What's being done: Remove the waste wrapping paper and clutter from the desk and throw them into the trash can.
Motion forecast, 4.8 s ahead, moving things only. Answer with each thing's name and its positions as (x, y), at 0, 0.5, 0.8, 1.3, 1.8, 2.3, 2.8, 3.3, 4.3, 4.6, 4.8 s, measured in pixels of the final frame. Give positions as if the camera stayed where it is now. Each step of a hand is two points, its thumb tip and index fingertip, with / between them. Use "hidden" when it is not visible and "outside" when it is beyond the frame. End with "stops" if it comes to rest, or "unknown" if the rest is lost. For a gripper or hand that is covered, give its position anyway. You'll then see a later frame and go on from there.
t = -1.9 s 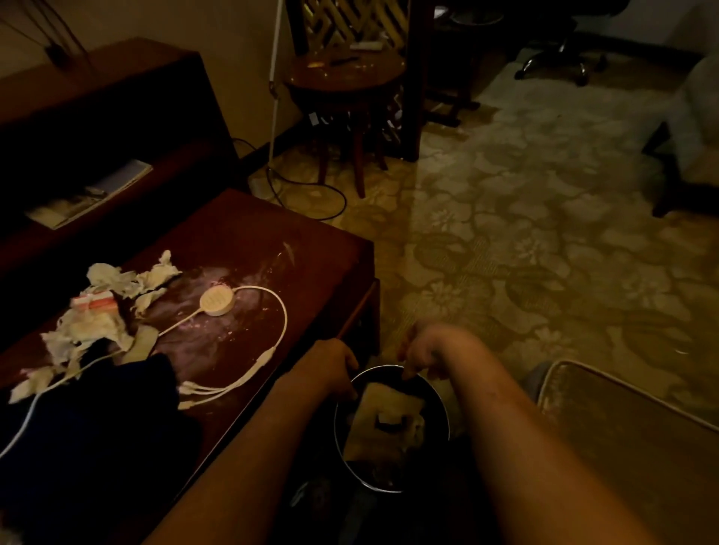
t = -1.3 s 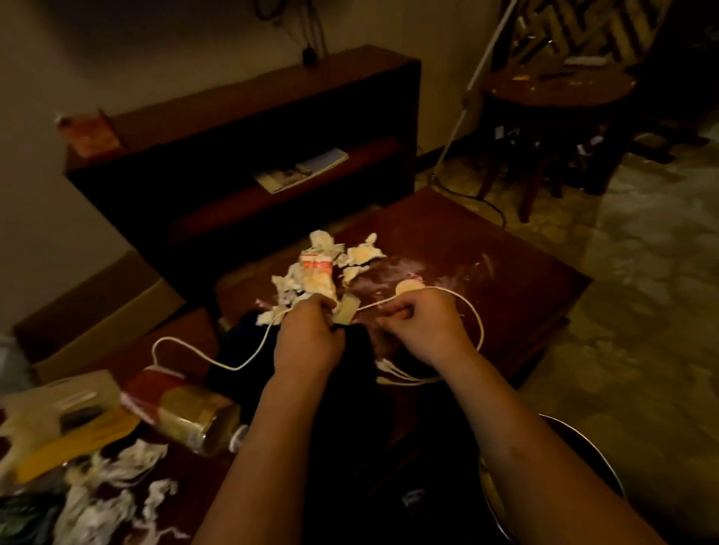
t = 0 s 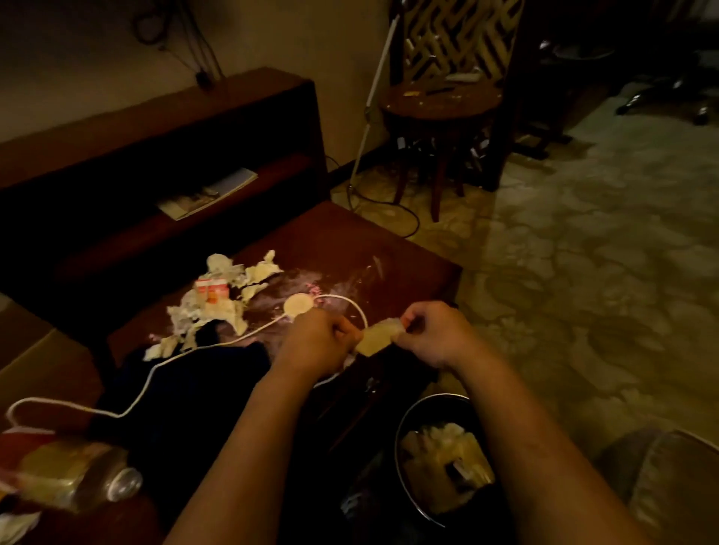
crumpled cream tissue: (228, 314) (228, 314) (228, 314) (233, 306) (248, 307) (351, 321) (460, 427) hidden hidden hidden hidden
small cream tissue scrap: (252, 292) (252, 292) (252, 292) (252, 292) (252, 292) (252, 292) (252, 292) (252, 292) (336, 305) (459, 370) (470, 428)
left hand: (355, 332)/(356, 344) (466, 414)/(444, 398) (385, 335)/(379, 352) (245, 329)/(235, 328) (231, 349)/(221, 325) (337, 312)/(346, 313) (457, 408)/(458, 402) (283, 318)/(288, 313) (333, 304)/(318, 286) (442, 369)/(448, 360) (466, 408)/(477, 391)
right hand: (392, 338)/(403, 337) (487, 391)/(481, 375) (424, 347)/(429, 357) (233, 324)/(255, 313) (265, 318)/(264, 326) (359, 327)/(355, 330) (468, 353)/(456, 350) (349, 337)/(346, 342) (337, 311)/(344, 319) (466, 380)/(461, 373) (489, 397)/(484, 386)

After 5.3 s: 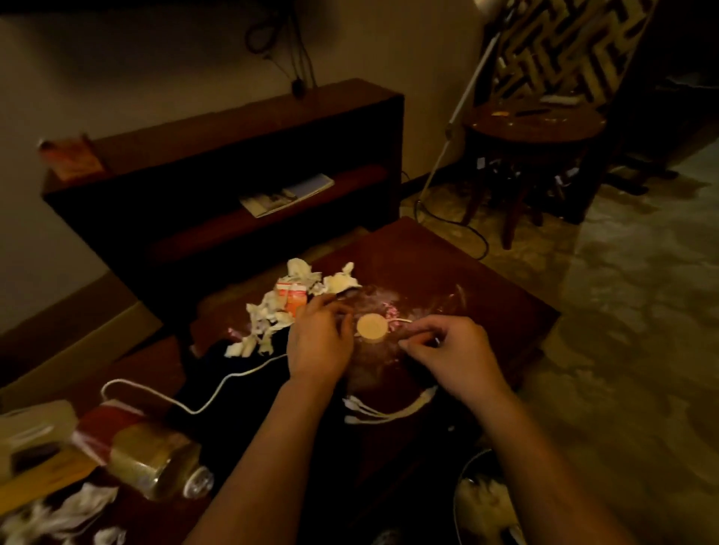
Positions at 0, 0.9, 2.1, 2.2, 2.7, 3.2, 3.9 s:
pointed crumpled tissue: (340, 281) (359, 307) hidden hidden hidden hidden hidden
crumpled white tissue piece: (267, 312) (267, 312) (267, 312) (267, 312) (274, 317) (456, 358) hidden
left hand: (348, 315)/(348, 314) (363, 313)/(363, 300) (301, 326)/(294, 308) (300, 330)/(292, 316) (292, 326)/(288, 314) (446, 366)/(439, 344) (400, 341)/(410, 344)
right hand: (401, 343)/(403, 334) (369, 303)/(368, 295) (353, 331)/(353, 332) (338, 328)/(338, 330) (352, 328)/(349, 328) (449, 371)/(449, 360) (481, 387)/(480, 379)

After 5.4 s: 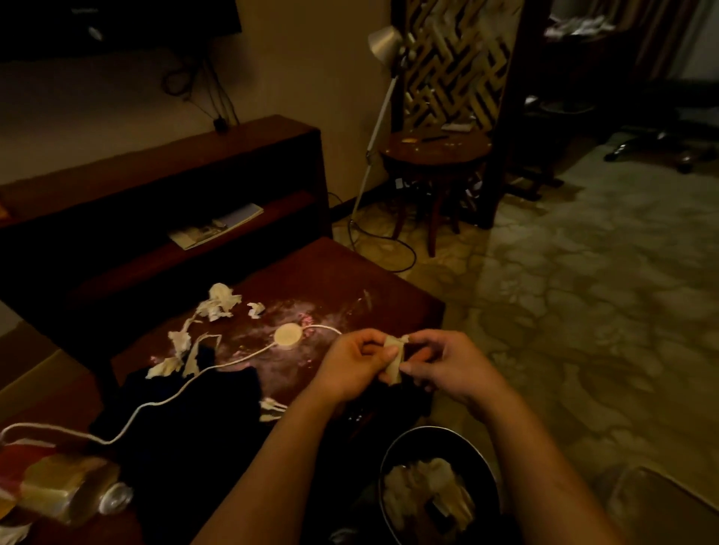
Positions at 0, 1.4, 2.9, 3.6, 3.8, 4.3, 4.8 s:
thin twisted tissue strip: (195, 352) (147, 349) (305, 343) hidden hidden hidden hidden
small crumpled tissue wad: (165, 366) (165, 366) (165, 366) (165, 366) (165, 366) (173, 361) (203, 372)
left hand: (393, 353)/(395, 351) (240, 377)/(221, 357) (348, 359)/(343, 346) (384, 367)/(383, 367) (277, 329)/(281, 319) (195, 356)/(198, 344) (203, 373)/(211, 365)
right hand: (402, 370)/(401, 347) (254, 368)/(251, 354) (342, 348)/(347, 351) (432, 414)/(437, 410) (337, 382)/(340, 382) (245, 369)/(247, 375) (294, 372)/(298, 375)

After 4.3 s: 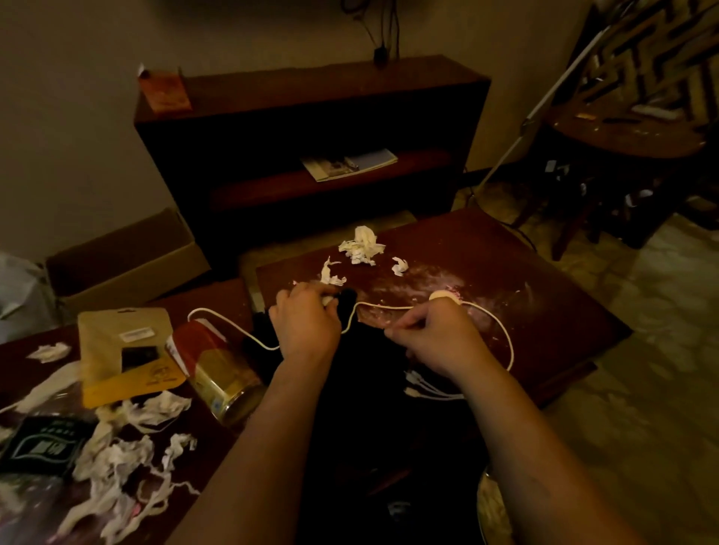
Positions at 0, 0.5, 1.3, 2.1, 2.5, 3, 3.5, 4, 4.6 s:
small crumpled tissue wad: (327, 300) (351, 320) (552, 378) hidden hidden hidden hidden hidden hidden
narrow white tissue scrap: (330, 273) (330, 273) (330, 273) (330, 273) (330, 273) (359, 271) (544, 373) (586, 509) hidden
left hand: (331, 298)/(333, 285) (333, 317)/(342, 311) (505, 367)/(510, 352) (516, 378)/(537, 375) (355, 297)/(351, 268) (352, 278)/(357, 270) (518, 375)/(524, 363) (598, 495)/(600, 476) (399, 305)/(408, 293)
right hand: (389, 330)/(390, 337) (446, 351)/(451, 357) (507, 387)/(510, 371) (578, 456)/(579, 441) (372, 315)/(374, 304) (408, 298)/(406, 294) (528, 387)/(531, 382) (634, 502)/(633, 487) (440, 304)/(440, 295)

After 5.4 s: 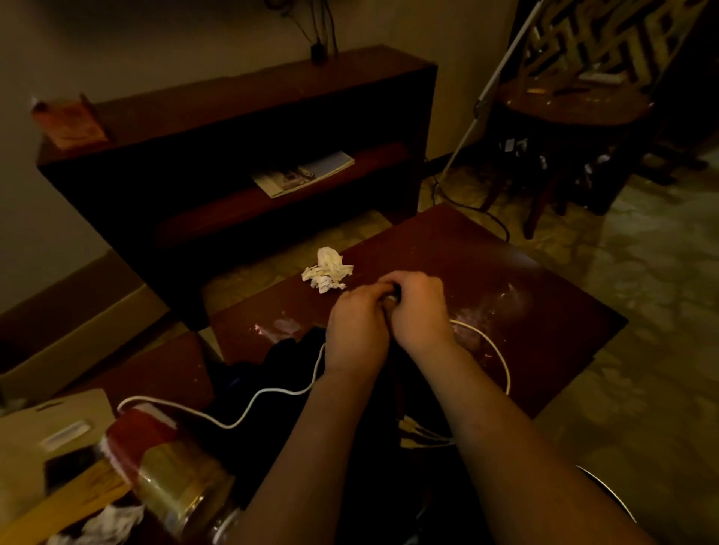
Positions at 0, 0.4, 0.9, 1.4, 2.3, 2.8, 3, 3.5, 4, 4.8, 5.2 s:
tiny curled tissue scrap: (390, 299) (485, 357) hidden hidden hidden hidden hidden hidden hidden hidden hidden
ragged white tissue scrap: (325, 279) (325, 279) (325, 279) (325, 279) (371, 306) (610, 460) (649, 524) hidden hidden hidden hidden
large crumpled white tissue: (330, 263) (330, 263) (330, 263) (330, 263) (330, 263) (330, 263) (330, 263) (330, 263) (327, 269) (440, 335) (611, 497)
left hand: (377, 302)/(396, 284) (514, 387)/(535, 384) (635, 520)/(624, 487) (382, 321)/(385, 300) (377, 306)/(361, 281) (580, 463)/(609, 442) (660, 516)/(664, 485) (569, 385)/(596, 382) (342, 290)/(325, 252) (438, 345)/(449, 333) (598, 464)/(595, 480)
right hand: (393, 298)/(376, 288) (526, 392)/(532, 398) (649, 498)/(632, 462) (420, 343)/(419, 311) (379, 323)/(372, 298) (614, 473)/(619, 470) (659, 524)/(656, 509) (594, 427)/(604, 445) (351, 332)/(351, 345) (442, 351)/(445, 339) (643, 499)/(654, 501)

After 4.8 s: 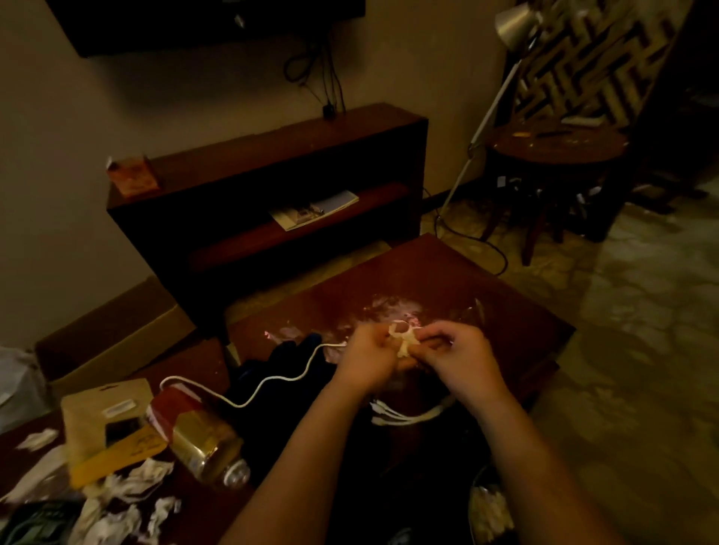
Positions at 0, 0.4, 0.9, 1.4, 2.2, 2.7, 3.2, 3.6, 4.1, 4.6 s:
large crumpled white tissue: (404, 339) (535, 469) (528, 532) hidden hidden hidden hidden hidden hidden hidden
plastic bottle with red and gold label: (197, 436) (197, 436) (197, 436) (197, 436) (175, 450) (396, 456) outside outside hidden hidden
left hand: (407, 349)/(415, 339) (532, 446)/(529, 460) (540, 486)/(533, 466) (190, 500)/(205, 449) (160, 503)/(153, 466) (313, 430)/(328, 437) (515, 495)/(527, 457) (506, 471)/(510, 433) (196, 485)/(201, 477) outside
right hand: (410, 354)/(412, 344) (576, 481)/(587, 484) (562, 469)/(557, 469) (190, 491)/(206, 454) (166, 496)/(191, 430) (403, 517)/(400, 448) outside/(613, 514) (534, 509)/(531, 485) (189, 514)/(170, 518) outside

